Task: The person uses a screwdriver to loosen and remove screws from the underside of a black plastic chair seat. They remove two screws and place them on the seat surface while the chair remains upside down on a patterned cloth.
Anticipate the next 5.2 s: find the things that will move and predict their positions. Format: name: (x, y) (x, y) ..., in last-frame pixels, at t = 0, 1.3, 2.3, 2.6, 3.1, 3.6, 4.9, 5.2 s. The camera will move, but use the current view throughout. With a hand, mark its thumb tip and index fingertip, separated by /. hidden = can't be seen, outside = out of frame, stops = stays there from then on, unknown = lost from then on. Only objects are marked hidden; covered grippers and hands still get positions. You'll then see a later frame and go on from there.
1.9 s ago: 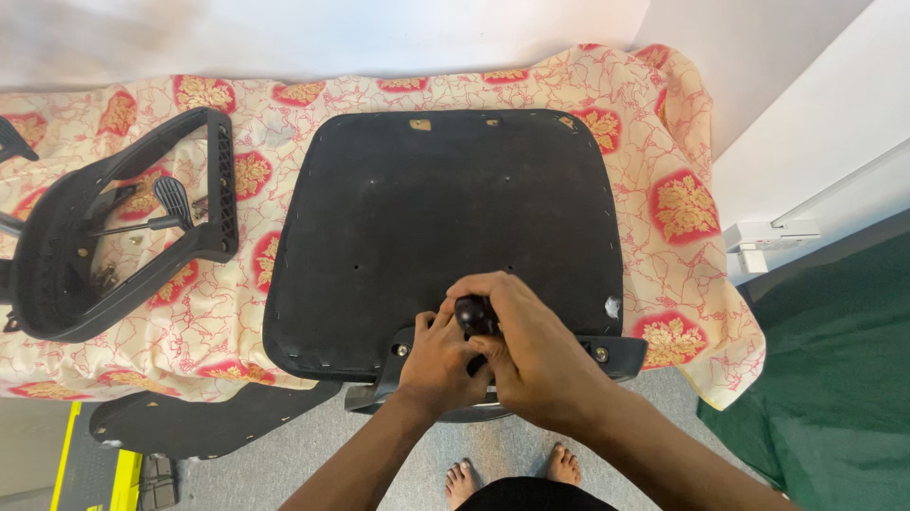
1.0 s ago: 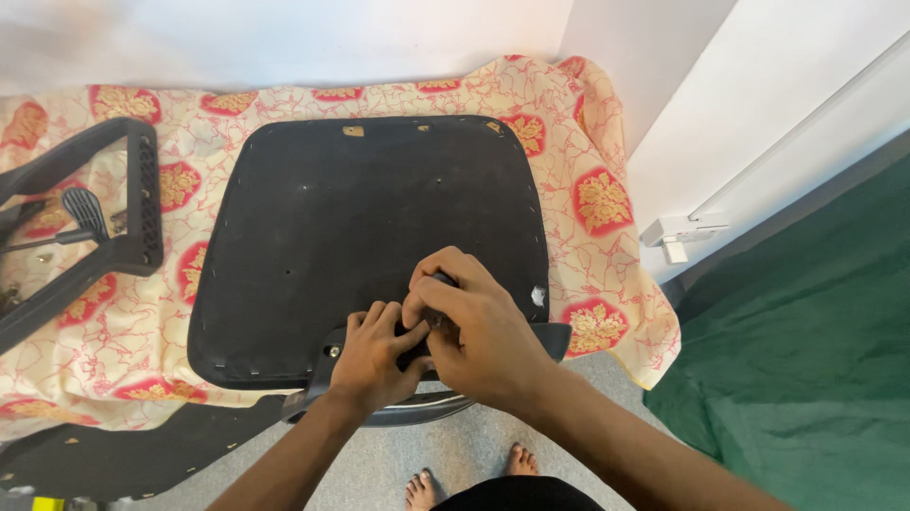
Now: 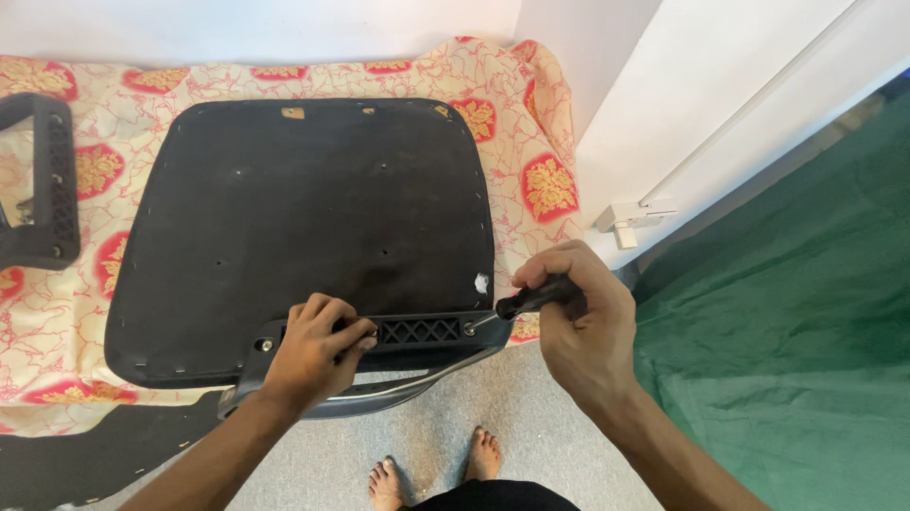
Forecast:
black-handled screwdriver: (523, 301) (517, 320) (506, 320) (504, 319) (503, 320) (503, 319) (504, 308) (514, 288)
left hand: (372, 341)/(373, 332) (440, 356)/(459, 297) (438, 344)/(462, 297) stops
right hand: (554, 305)/(530, 278) (542, 320)/(507, 306) (510, 313)/(493, 320) (507, 309)/(490, 319) (503, 307)/(488, 316) (510, 307)/(494, 316) (506, 282)/(506, 275) (489, 276)/(522, 265)

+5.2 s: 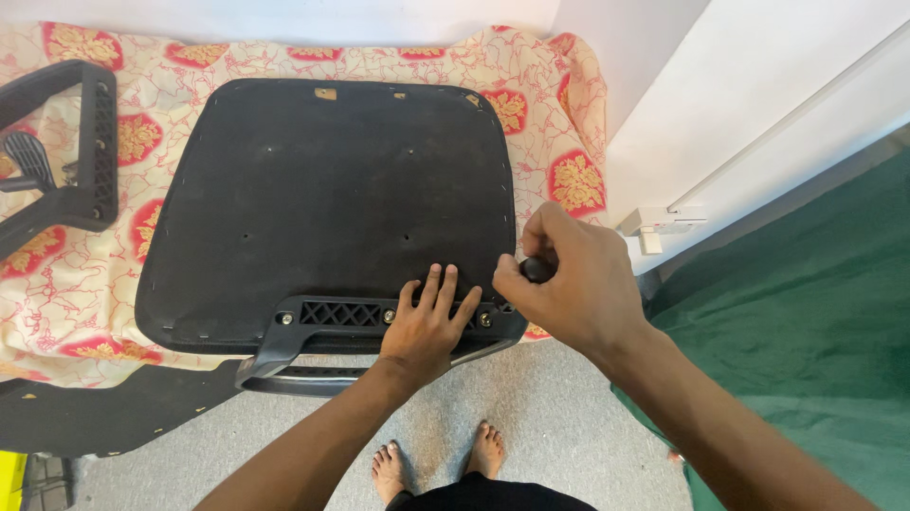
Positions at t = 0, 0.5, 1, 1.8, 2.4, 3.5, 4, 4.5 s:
black-handled screwdriver: (528, 275) (508, 286) (510, 278) stops
right hand: (503, 261)/(538, 252) (520, 299)/(491, 250) (497, 287)/(515, 253) (520, 287)/(517, 220) (513, 276)/(511, 234) (518, 272)/(518, 224) (496, 276)/(507, 243) (506, 274)/(518, 229)

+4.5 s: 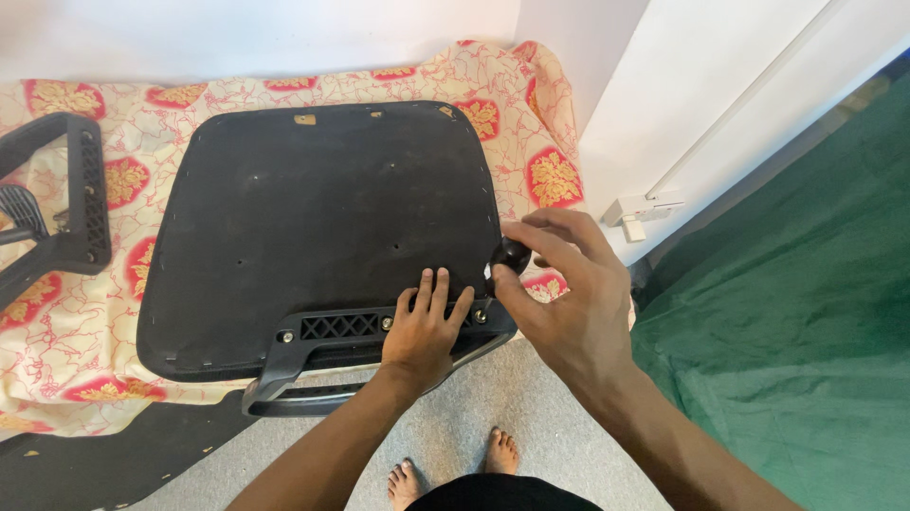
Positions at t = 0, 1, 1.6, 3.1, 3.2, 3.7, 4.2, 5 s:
right hand: (501, 268)/(508, 225) (492, 268)/(508, 232) (488, 258)/(516, 227) (512, 257)/(536, 214) (521, 258)/(524, 223) (487, 268)/(506, 218) (494, 264)/(514, 230) (517, 265)/(512, 223)

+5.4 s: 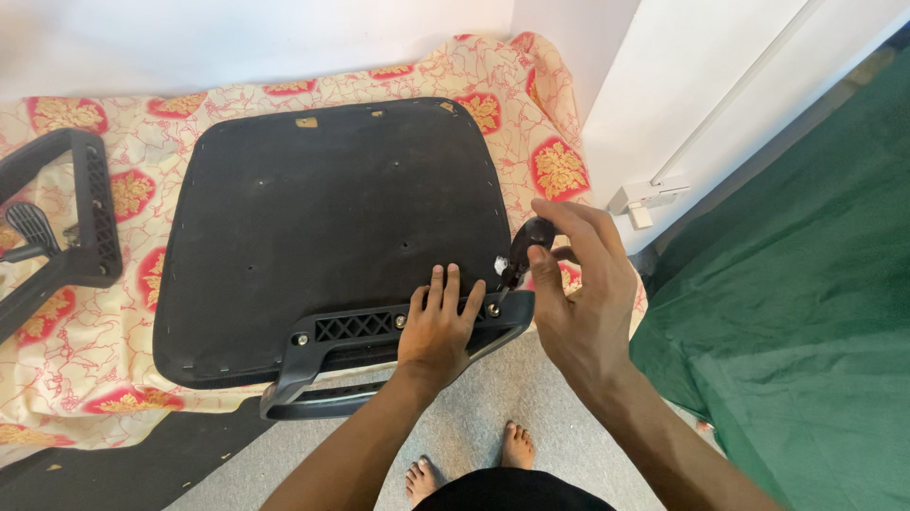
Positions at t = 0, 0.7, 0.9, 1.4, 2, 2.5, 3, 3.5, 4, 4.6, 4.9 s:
right hand: (533, 245)/(538, 207) (508, 255)/(517, 232) (523, 246)/(531, 207) (524, 250)/(528, 216) (531, 239)/(540, 208) (527, 247)/(531, 212) (518, 253)/(525, 214) (516, 256)/(530, 219) (510, 250)/(527, 212) (522, 240)/(531, 210) (521, 249)/(534, 214)

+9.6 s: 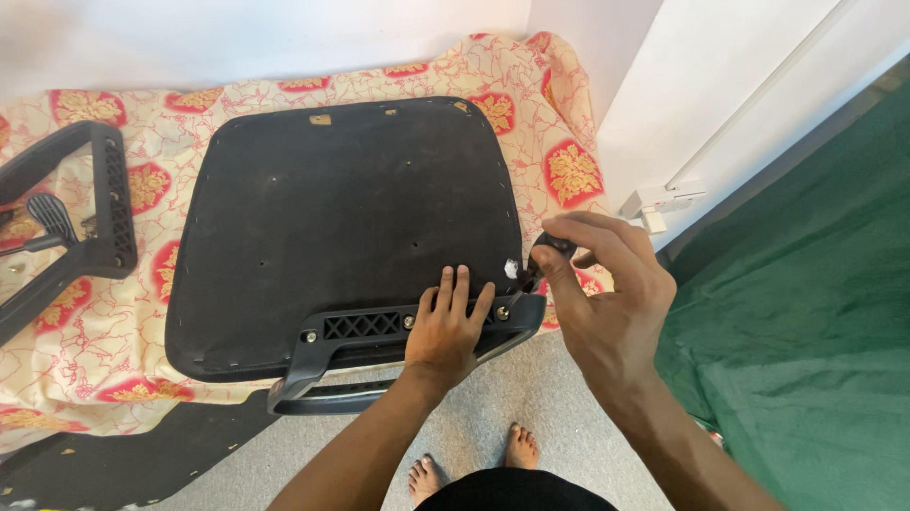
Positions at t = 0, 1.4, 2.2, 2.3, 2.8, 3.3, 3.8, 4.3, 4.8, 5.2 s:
black-handled screwdriver: (539, 260) (543, 263) (541, 256) (545, 257) (530, 269) (543, 265) (544, 259) (543, 257) (544, 263) (559, 262)
right hand: (539, 249)/(557, 221) (527, 261)/(551, 229) (542, 250)/(556, 210) (557, 249)/(563, 207) (538, 270)/(535, 243) (556, 258)/(552, 223) (552, 264)/(565, 218) (555, 259)/(557, 210) (535, 270)/(546, 226) (555, 259)/(570, 210)

